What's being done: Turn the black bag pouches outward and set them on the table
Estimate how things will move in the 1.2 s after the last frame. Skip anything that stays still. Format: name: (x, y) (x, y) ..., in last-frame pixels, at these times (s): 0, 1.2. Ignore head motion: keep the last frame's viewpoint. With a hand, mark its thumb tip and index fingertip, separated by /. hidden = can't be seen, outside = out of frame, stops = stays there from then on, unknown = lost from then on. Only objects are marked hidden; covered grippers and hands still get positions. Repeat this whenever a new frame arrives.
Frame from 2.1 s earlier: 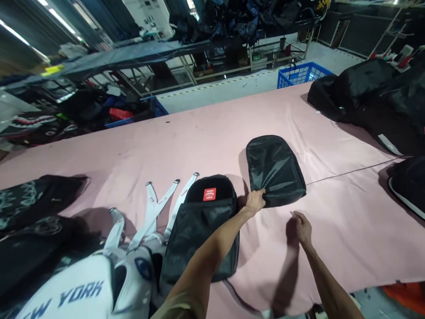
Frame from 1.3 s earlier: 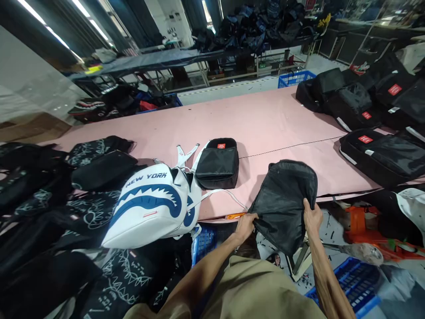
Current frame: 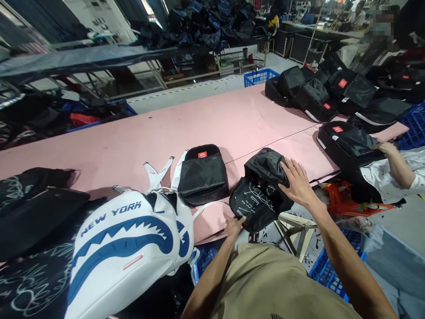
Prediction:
black backpack pouch with white-printed panel: (262, 189) (335, 242)
right hand: (282, 183)/(281, 163) (381, 265)/(375, 279)

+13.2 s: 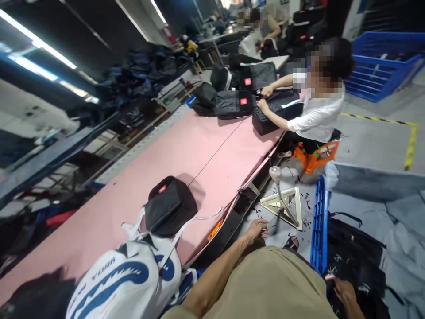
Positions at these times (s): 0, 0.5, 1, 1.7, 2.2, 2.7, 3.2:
black backpack pouch with red label: (169, 206) (169, 206) (174, 198) (227, 174) (214, 178) (219, 173) (216, 177)
left hand: (270, 225)/(268, 223) (206, 193)/(201, 188) (192, 196)/(185, 194) (214, 199)/(209, 188) (190, 177)/(192, 177) (194, 175)/(197, 170) (191, 171)/(196, 169)

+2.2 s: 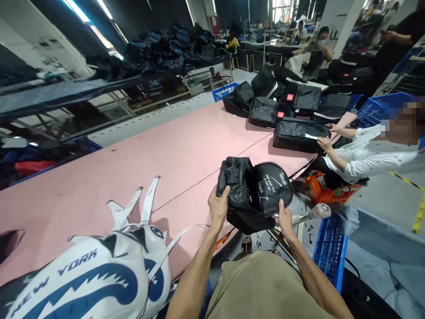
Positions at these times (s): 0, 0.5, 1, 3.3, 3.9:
black backpack pouch with red label: (252, 193) (260, 189) (252, 191) (313, 221) (303, 212)
left hand: (232, 186)/(229, 184) (238, 186)/(238, 179) (232, 178)/(234, 176) unknown
right hand: (276, 201)/(273, 215) (285, 203)/(285, 205) (276, 213)/(285, 207) (355, 219)/(339, 225) (342, 211)/(332, 221)

